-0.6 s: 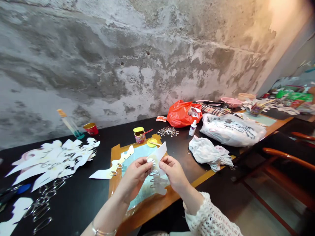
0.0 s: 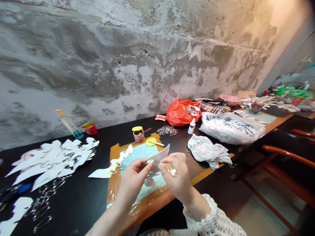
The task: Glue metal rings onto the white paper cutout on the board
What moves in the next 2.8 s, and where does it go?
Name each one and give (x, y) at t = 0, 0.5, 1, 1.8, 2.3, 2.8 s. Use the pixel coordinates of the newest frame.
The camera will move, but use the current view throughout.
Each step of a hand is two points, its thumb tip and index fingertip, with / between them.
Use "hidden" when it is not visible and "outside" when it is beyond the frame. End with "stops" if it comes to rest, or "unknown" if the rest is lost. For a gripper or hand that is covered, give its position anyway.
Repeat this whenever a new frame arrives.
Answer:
white paper cutout with four metal rings: (157, 164) (158, 161) (158, 161) (157, 163) (155, 167) (150, 171)
left hand: (155, 163)/(154, 162) (154, 164)/(155, 163) (156, 165)/(157, 163) (157, 166)/(158, 166) (157, 166)/(157, 166) (149, 161)/(145, 164)
right hand: (162, 165)/(163, 163) (160, 164)/(159, 163) (159, 165)/(158, 165) (159, 164)/(159, 166) (158, 163)/(159, 165) (166, 158)/(168, 156)

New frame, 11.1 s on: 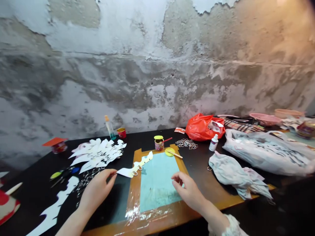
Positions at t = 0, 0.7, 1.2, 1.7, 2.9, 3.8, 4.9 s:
white paper cutout with two metal rings: (136, 167) (140, 169) (139, 169) (139, 166) (169, 182) (165, 182) (164, 183)
right hand: (173, 182)/(171, 181) (152, 155)/(154, 155) (152, 154)/(154, 154) (151, 152)/(153, 154) (174, 161)/(172, 161) (171, 158)/(170, 159) (184, 164)/(187, 163)

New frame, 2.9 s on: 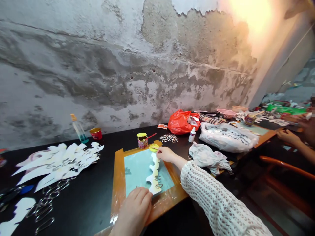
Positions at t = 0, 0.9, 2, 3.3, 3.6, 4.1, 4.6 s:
left hand: (149, 199)/(153, 197) (147, 199)/(151, 191) (133, 169)/(135, 171) (134, 171)/(134, 169) (136, 170)/(136, 169) (137, 169)/(138, 172) (137, 170)/(138, 171)
right hand: (159, 156)/(157, 157) (156, 154)/(154, 155) (169, 157)/(171, 156) (181, 154)/(184, 147) (198, 149)/(202, 143) (206, 150)/(203, 148) (206, 152)/(203, 149)

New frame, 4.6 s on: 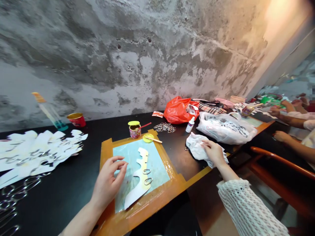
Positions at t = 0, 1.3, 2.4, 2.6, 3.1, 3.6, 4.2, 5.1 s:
white paper cutout with two metal rings: (142, 177) (143, 172) (141, 170) (140, 170) (140, 170) (141, 170) (141, 170) (145, 170)
left hand: (126, 166)/(127, 167) (139, 197)/(143, 187) (136, 176)/(135, 178) (136, 176)/(135, 178) (137, 177)/(135, 179) (138, 178)/(136, 181) (140, 180)/(135, 177) (137, 181)/(139, 180)
right hand: (203, 145)/(201, 141) (198, 147)/(200, 141) (139, 183)/(143, 180) (141, 179)/(142, 181) (138, 183)/(142, 180) (146, 175)/(145, 177) (145, 175)/(143, 177) (142, 180)/(141, 183)

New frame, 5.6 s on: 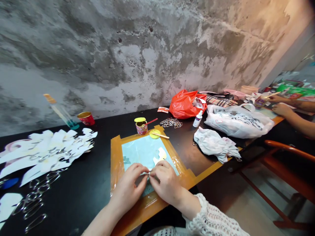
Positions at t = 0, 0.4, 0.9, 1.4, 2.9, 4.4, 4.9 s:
white paper cutout with two metal rings: (154, 167) (154, 171) (152, 177) (152, 179) (153, 175) (161, 174) (162, 174)

